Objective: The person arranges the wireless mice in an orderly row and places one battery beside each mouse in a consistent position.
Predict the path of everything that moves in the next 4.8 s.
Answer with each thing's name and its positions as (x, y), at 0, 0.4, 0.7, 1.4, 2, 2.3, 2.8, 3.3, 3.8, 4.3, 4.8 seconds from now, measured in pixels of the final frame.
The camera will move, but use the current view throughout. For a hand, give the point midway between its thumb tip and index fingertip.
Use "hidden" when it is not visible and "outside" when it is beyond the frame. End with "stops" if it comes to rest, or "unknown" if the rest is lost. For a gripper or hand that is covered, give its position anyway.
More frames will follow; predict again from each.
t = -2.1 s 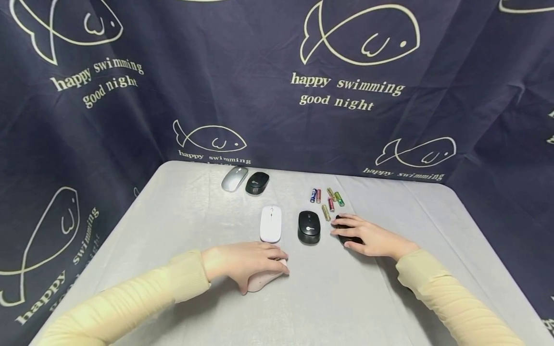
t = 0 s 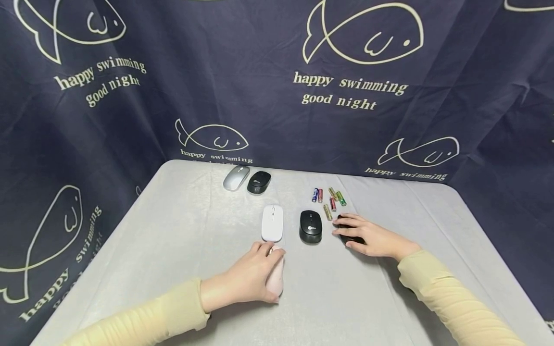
left hand: (287, 278) (287, 279) (287, 277) (286, 275) (287, 276) (285, 271) (282, 252) (278, 222) (275, 203) (271, 188) (270, 180)

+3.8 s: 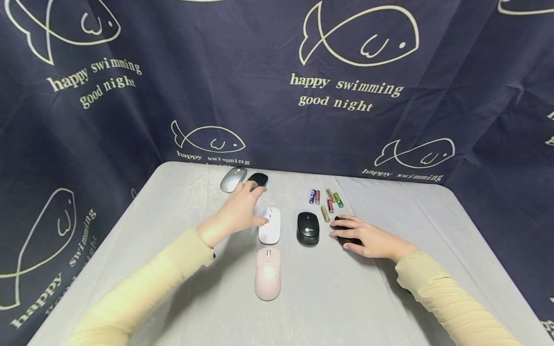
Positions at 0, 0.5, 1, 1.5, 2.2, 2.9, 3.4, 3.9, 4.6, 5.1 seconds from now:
black wireless mouse: (257, 182) (257, 182) (257, 182) (259, 182) (259, 182) (258, 183) (259, 182) (260, 181) (261, 175) (268, 174)
left hand: (272, 204) (268, 190) (267, 182) (267, 178) (270, 182) (269, 181) (270, 181) (270, 179) (270, 172) (279, 172)

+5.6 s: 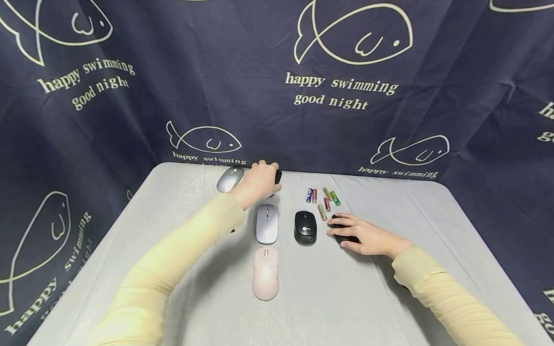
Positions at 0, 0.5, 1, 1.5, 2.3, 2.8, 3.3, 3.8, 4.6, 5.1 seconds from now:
black wireless mouse: (273, 180) (280, 193) (289, 208) (296, 228) (306, 254) (310, 263) (311, 269) (311, 269) (307, 274) (306, 275)
left hand: (283, 178) (291, 192) (300, 208) (307, 226) (318, 255) (321, 266) (322, 275) (323, 277) (317, 286) (312, 284)

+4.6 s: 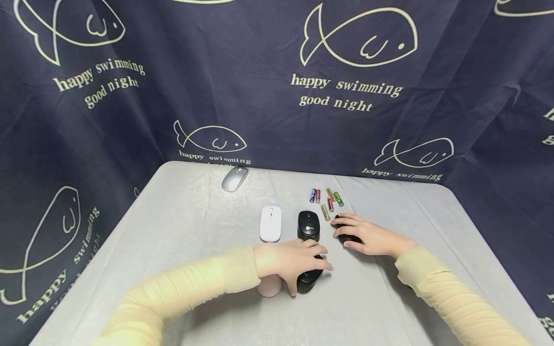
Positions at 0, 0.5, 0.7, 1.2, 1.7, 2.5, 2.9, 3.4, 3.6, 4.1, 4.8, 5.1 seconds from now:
left hand: (319, 285) (315, 283) (316, 282) (318, 281) (322, 276) (328, 282) (328, 282) (327, 276) (326, 268) (317, 242) (293, 202) (283, 192)

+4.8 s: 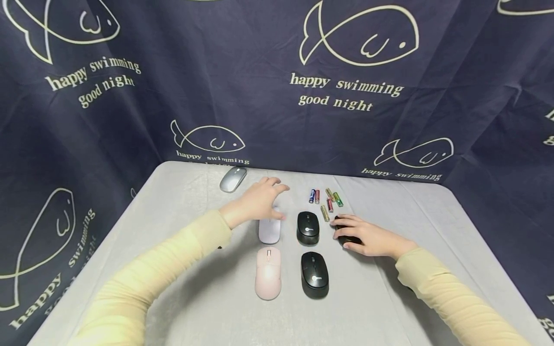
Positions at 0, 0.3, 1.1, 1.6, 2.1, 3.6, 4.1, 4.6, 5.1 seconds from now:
silver wireless mouse: (233, 179) (233, 179) (233, 179) (237, 176) (237, 178) (238, 177) (241, 176) (244, 177) (251, 180)
left hand: (292, 203) (282, 193) (252, 173) (246, 172) (247, 174) (249, 174) (252, 172) (257, 171) (265, 173)

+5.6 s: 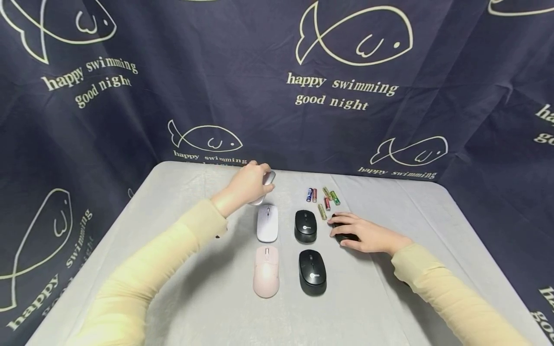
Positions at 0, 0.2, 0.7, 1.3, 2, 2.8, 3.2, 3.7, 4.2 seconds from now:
silver wireless mouse: (262, 186) (272, 193) (301, 217) (332, 243) (353, 268) (357, 278) (358, 282) (354, 286) (350, 287)
left hand: (276, 179) (286, 186) (317, 209) (348, 231) (368, 260) (372, 278) (371, 279) (374, 281) (378, 277)

